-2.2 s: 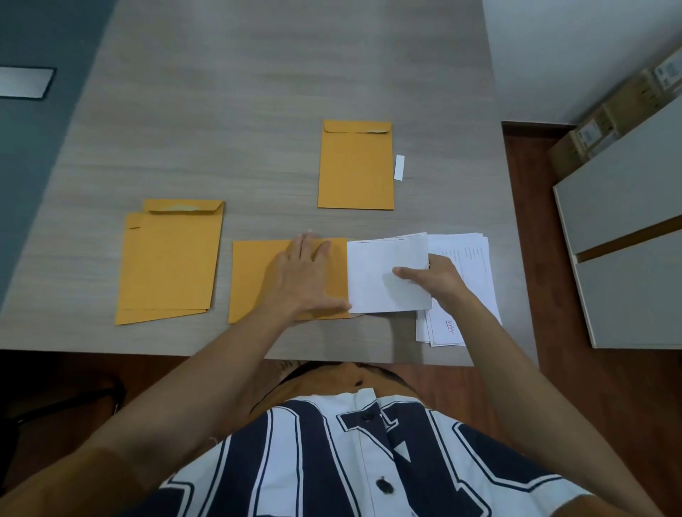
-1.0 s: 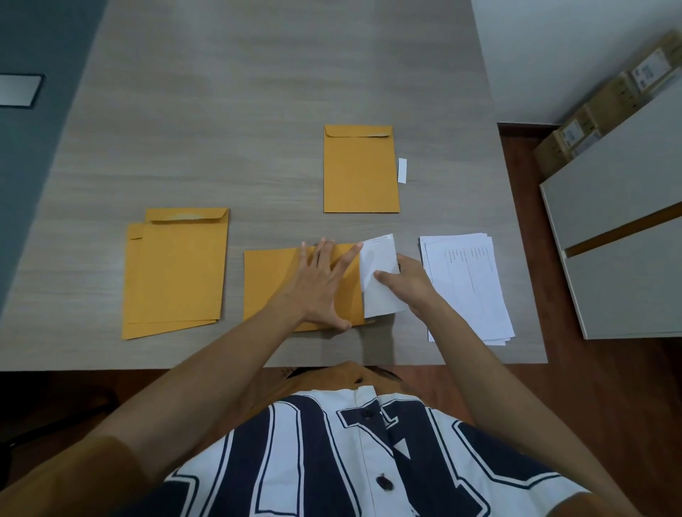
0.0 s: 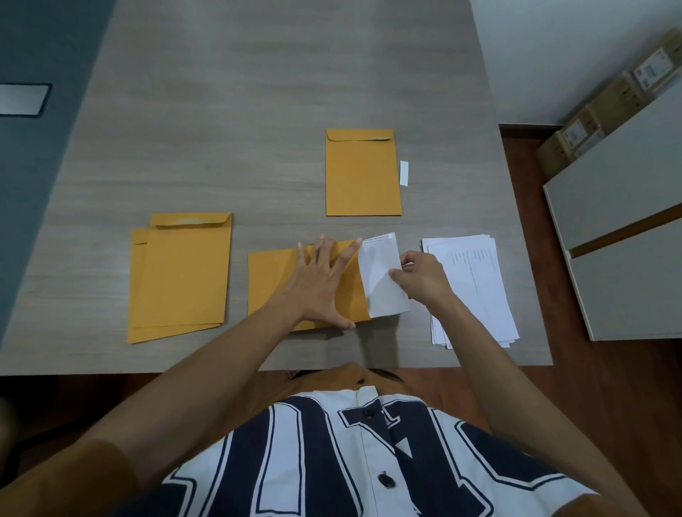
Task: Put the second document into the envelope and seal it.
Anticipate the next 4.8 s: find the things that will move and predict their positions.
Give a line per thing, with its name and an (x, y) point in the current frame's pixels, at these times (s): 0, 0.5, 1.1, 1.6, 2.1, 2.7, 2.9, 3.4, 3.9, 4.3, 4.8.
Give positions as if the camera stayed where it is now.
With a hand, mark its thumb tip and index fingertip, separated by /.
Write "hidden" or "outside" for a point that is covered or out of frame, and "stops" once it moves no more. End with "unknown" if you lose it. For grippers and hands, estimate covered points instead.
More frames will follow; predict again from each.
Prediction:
short white adhesive backing strip: hidden hidden hidden hidden (375, 274) (376, 275) (376, 275) (376, 280) (378, 280) (377, 276) (388, 266)
left hand: (357, 325)/(356, 239) (364, 327)/(365, 239) (357, 334)/(362, 241) (365, 328)/(376, 238) (353, 305)/(349, 264) (349, 302)/(357, 250) stops
right hand: (394, 270)/(395, 271) (377, 272)/(381, 270) (373, 277)/(369, 276) (371, 279)/(361, 280) (384, 278)/(383, 278) (375, 280)/(377, 264) (375, 278)/(379, 266) (372, 283)/(378, 268) (384, 283)/(388, 267) (367, 282)/(383, 272) (388, 272)/(392, 266)

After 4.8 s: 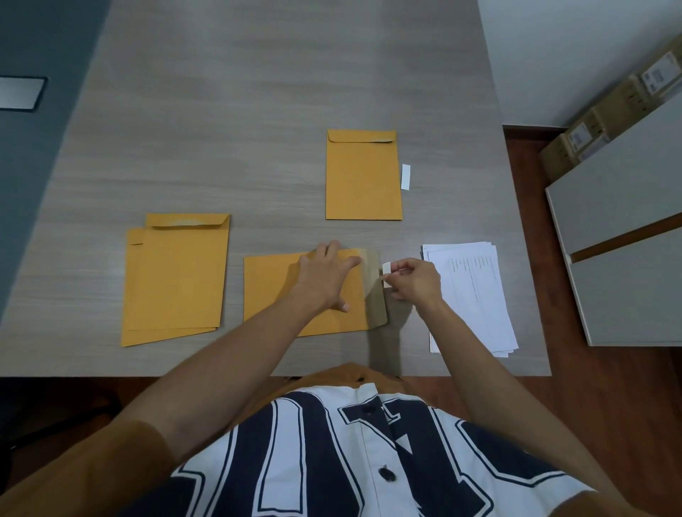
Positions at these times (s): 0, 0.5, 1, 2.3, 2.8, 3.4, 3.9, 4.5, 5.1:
yellow paper envelope: (308, 294) (315, 296) (341, 310) (342, 311) (341, 311) (341, 312) (343, 314) (343, 311) (360, 214)
short white adhesive backing strip: (387, 273) (421, 214) (426, 205) stops
left hand: (348, 307)/(356, 255) (357, 294)/(341, 242) (327, 282)/(307, 259) (305, 291)/(306, 261) (322, 293)/(309, 264) (322, 293)/(315, 260) (327, 271)/(315, 255) (321, 266)/(314, 255) (329, 168)/(325, 159)
right hand: (387, 278)/(391, 273) (425, 226)/(420, 219) (361, 271)/(379, 237) (368, 291)/(347, 260) (385, 286)/(363, 260) (380, 290)/(363, 261) (362, 264)/(367, 252) (358, 266)/(363, 250) (387, 161)/(395, 152)

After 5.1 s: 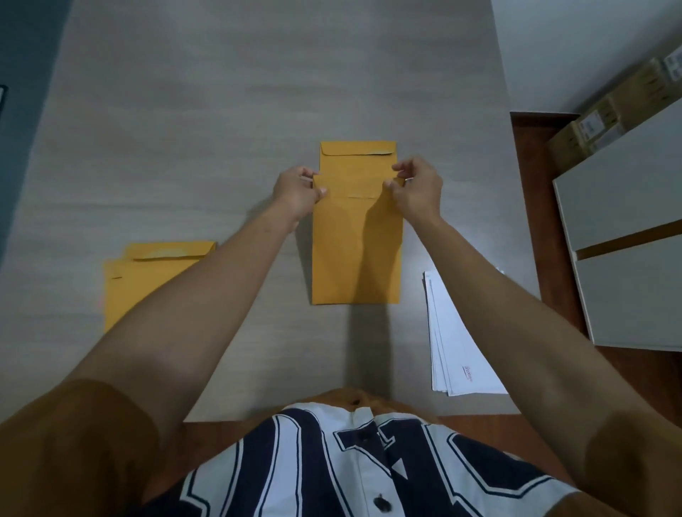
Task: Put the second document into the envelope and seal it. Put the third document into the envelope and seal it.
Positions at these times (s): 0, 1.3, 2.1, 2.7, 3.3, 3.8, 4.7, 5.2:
yellow paper envelope: (357, 238) (355, 186) stops
yellow paper envelope: (162, 272) (162, 272) (162, 272) (186, 289) (199, 291) (255, 296) (290, 312) (286, 321)
left hand: (323, 190)/(318, 181) (361, 194)/(341, 151) (348, 202)/(333, 158) (211, 276)/(181, 261) (164, 314)/(121, 314) (206, 295)/(201, 267) (298, 300)/(302, 267) (411, 311)/(408, 292)
right hand: (386, 181)/(394, 170) (355, 174)/(366, 152) (361, 177)/(365, 151) (264, 244)/(265, 220) (204, 318)/(212, 283) (285, 287)/(295, 254) (363, 309)/(376, 301) (477, 314)/(494, 307)

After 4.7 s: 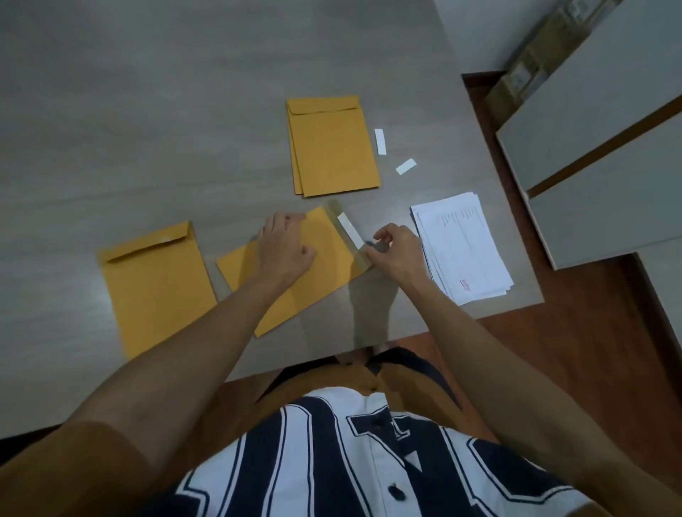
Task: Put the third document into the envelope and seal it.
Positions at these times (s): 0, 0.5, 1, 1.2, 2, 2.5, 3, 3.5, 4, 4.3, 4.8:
white printed document with red stamp: (461, 247) (461, 247) (468, 249) (470, 250) (435, 201) (336, 199) (283, 242) (295, 224) (389, 178) (400, 182) (398, 199)
left hand: (304, 250)/(301, 220) (408, 239)/(402, 224) (445, 247)/(422, 249) (444, 242)/(430, 242) (414, 212)/(405, 203) (294, 215)/(273, 204) (259, 264)/(246, 248) (263, 244)/(248, 226) (326, 244)/(292, 228) (353, 245)/(291, 227) (349, 242)/(292, 227)
right hand: (366, 246)/(376, 239) (464, 231)/(476, 225) (479, 254)/(495, 236) (478, 253)/(494, 234) (477, 213)/(480, 208) (372, 206)/(374, 193) (315, 243)/(322, 233) (325, 237)/(331, 230) (411, 197)/(415, 187) (422, 196)/(425, 188) (420, 198)/(419, 191)

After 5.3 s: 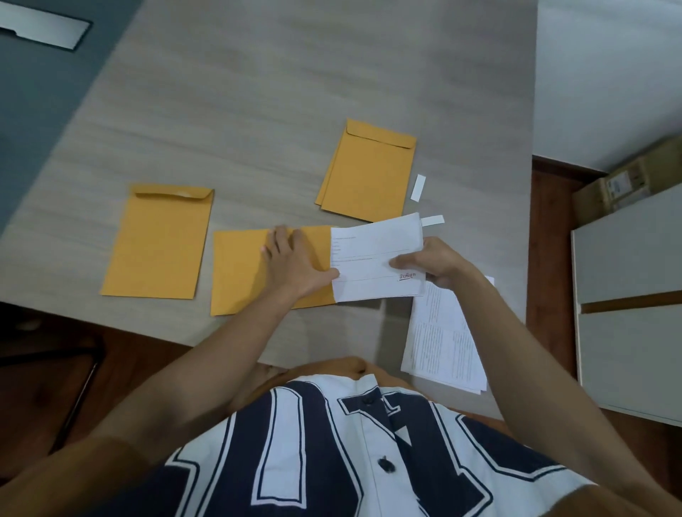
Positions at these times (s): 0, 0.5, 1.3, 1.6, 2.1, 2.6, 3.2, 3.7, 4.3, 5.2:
yellow paper envelope: (274, 270) (272, 268) (261, 269) (271, 268) (287, 270) (290, 271) (280, 276) stops
white printed document with red stamp: (373, 260) (363, 260) (348, 257) (351, 258) (353, 265) hidden hidden hidden hidden hidden
left hand: (337, 273)/(298, 235) (312, 311)/(313, 224) (312, 305)/(312, 219) (321, 305)/(324, 220) (334, 307)/(341, 220) (338, 308)/(344, 221) (332, 303)/(329, 227) (332, 288)/(327, 239) stops
right hand: (391, 268)/(389, 255) (386, 253)/(384, 247) (364, 254)/(362, 244) (355, 256)/(354, 248) (354, 260)/(353, 265) (340, 263)/(335, 261) (361, 248)/(355, 248) (350, 259)/(344, 241) (344, 262)/(350, 243) (345, 269)/(361, 252)

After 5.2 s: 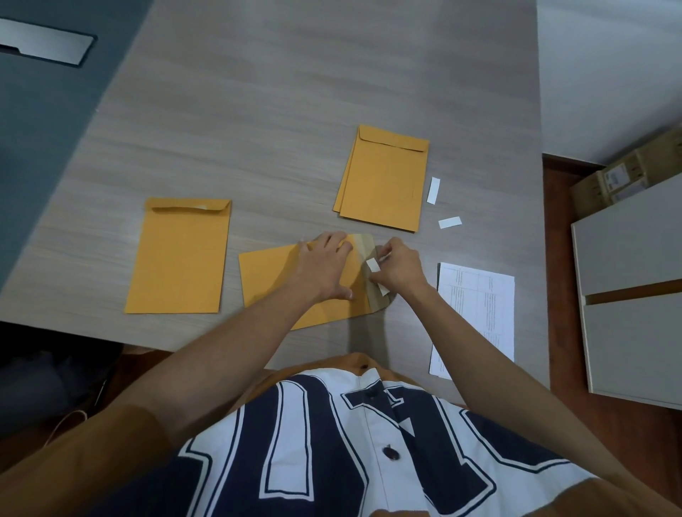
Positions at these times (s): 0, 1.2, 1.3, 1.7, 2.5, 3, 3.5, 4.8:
yellow paper envelope: (305, 286) (344, 311) stops
long white adhesive backing strip: (377, 275) (445, 232) stops
left hand: (355, 294)/(347, 245) (336, 283)/(318, 255) (334, 287)/(310, 251) (331, 287)/(323, 256) (322, 285)/(320, 253) (357, 296)/(359, 263) (323, 286)/(324, 256) (326, 263)/(319, 250)
right hand: (368, 275)/(382, 257) (366, 271)/(378, 230) (370, 270)/(369, 235) (369, 288)/(355, 259) (394, 297)/(379, 262) (386, 291)/(378, 261) (381, 300)/(379, 263) (378, 270)/(382, 251)

